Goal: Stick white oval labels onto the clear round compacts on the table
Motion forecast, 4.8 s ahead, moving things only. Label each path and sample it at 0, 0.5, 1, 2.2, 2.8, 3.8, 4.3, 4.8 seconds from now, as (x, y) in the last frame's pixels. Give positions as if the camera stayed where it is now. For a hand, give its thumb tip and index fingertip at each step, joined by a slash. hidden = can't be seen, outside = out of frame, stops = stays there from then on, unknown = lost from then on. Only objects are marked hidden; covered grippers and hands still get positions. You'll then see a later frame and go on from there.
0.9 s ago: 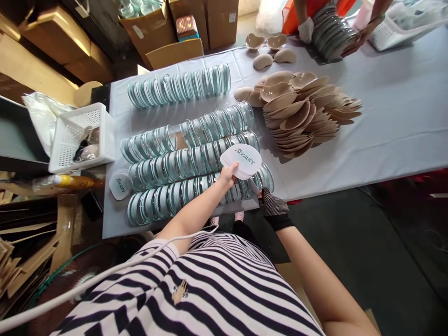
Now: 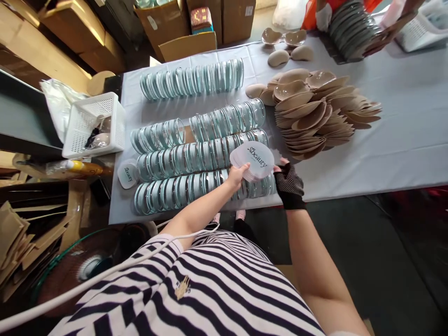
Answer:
stack of white oval labels: (252, 160) (233, 159) (234, 162) (234, 167) (216, 162) (219, 166) stops
white oval label: hidden (265, 188) (247, 193) hidden hidden hidden hidden hidden
left hand: (251, 163)/(248, 159) (232, 163)/(231, 160) (231, 165)/(229, 161) (232, 168)/(230, 164) (214, 163)/(214, 159) (216, 166)/(216, 162) stops
right hand: (271, 169)/(274, 165) (269, 198)/(273, 198) (251, 197)/(252, 196) (253, 173)/(256, 168) (247, 217)/(250, 214) (229, 192)/(229, 194) (227, 192)/(224, 191) (226, 196)/(225, 197)

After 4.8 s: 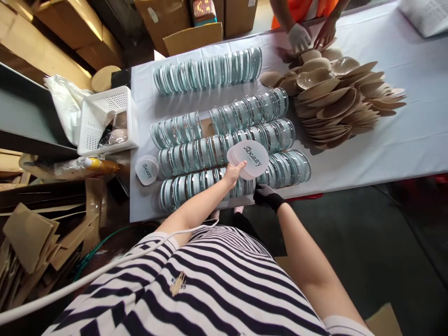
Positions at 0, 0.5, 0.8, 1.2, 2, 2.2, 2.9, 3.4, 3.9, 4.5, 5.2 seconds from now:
stack of white oval labels: (249, 159) (246, 162) (236, 159) (234, 157) (233, 157) (236, 158) (220, 159) (219, 160) (221, 159) (204, 162) (204, 163)
white oval label: hidden hidden (268, 159) (245, 185) hidden hidden hidden hidden hidden hidden hidden
left hand: (248, 161)/(244, 155) (245, 164)/(242, 160) (241, 162)/(238, 157) (232, 159)/(231, 154) (232, 159)/(229, 155) (234, 161)/(231, 157) (218, 160)/(217, 157) (217, 161)/(215, 157) (220, 162)/(217, 157) (202, 161)/(200, 158) (201, 164)/(200, 158)
right hand: (253, 189)/(251, 190) (263, 167)/(266, 158) (270, 175)/(273, 173) (247, 196)/(251, 194) (242, 184)/(238, 189) (253, 171)/(255, 166) (240, 210)/(242, 202) (233, 191)/(234, 191) (238, 173)/(240, 170) (231, 215)/(234, 208) (219, 195)/(222, 195)

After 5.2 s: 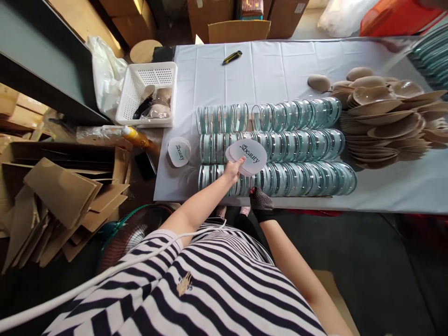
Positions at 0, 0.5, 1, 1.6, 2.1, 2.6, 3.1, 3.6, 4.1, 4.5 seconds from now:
stack of white oval labels: (246, 156) (247, 158) (234, 157) (230, 155) (229, 156) (231, 156) (233, 157) (211, 152) (207, 152) (208, 153)
white oval label: hidden hidden (253, 161) (240, 185) hidden hidden hidden hidden hidden hidden
white oval label: hidden hidden hidden hidden hidden hidden hidden (239, 188) (224, 188) hidden
left hand: (246, 156)/(241, 151) (247, 158)/(242, 152) (241, 160)/(238, 156) (228, 155)/(225, 150) (227, 156)/(225, 151) (230, 156)/(226, 152) (230, 158)/(227, 154) (209, 155)/(205, 150) (203, 154)/(203, 152) (204, 155)/(206, 152)

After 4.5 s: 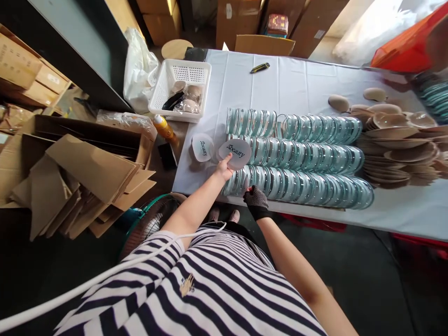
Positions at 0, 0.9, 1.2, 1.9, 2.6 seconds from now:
stack of white oval labels: (235, 153) (226, 157) (233, 156) stops
white oval label: hidden hidden hidden (247, 199) (232, 180)
left hand: (232, 154)/(233, 152) (237, 161)/(235, 157) (231, 157)/(227, 152) (229, 153)/(226, 148) (226, 154)/(222, 151)
right hand: (249, 189)/(247, 190) (246, 169)/(250, 158) (258, 179)/(259, 173) (251, 206)/(255, 195) (234, 187)/(234, 188)

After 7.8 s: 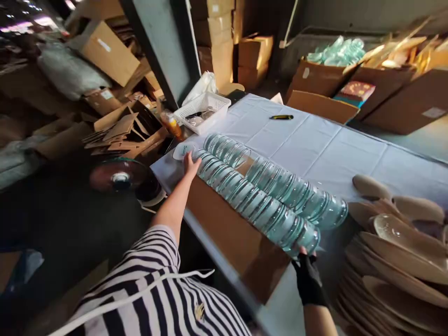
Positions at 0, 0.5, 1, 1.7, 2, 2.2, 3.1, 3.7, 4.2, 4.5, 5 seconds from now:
row of clear round compacts: (249, 198) (236, 212) (226, 221) (223, 218) stops
left hand: (201, 160)/(193, 153) (181, 163)/(183, 169) (180, 171)/(183, 172) (187, 172)/(194, 172) (188, 172)/(194, 172) (188, 172)/(194, 172) (190, 181)/(196, 178) (195, 190)/(204, 184) (195, 191)/(204, 184) (198, 204)/(211, 194) (199, 202)/(211, 193)

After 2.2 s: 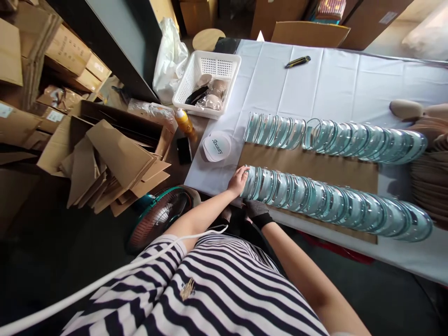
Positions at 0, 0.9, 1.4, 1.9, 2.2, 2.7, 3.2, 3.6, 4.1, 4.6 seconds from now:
left hand: (245, 172)/(249, 168) (257, 182)/(259, 174) (272, 189)/(274, 178) (273, 190)/(274, 177) (285, 201)/(290, 185) (285, 200)/(288, 184) (302, 205)/(307, 187) (300, 205)/(305, 187) (299, 206)/(305, 188) (318, 211)/(322, 193)
right hand: (245, 202)/(245, 202) (255, 206)/(254, 207) (276, 176)/(275, 173) (270, 211)/(268, 209) (295, 180)/(294, 180) (288, 210)/(285, 205) (313, 185)/(311, 184) (308, 184)/(305, 181) (296, 222)/(292, 217) (327, 191)/(322, 188)

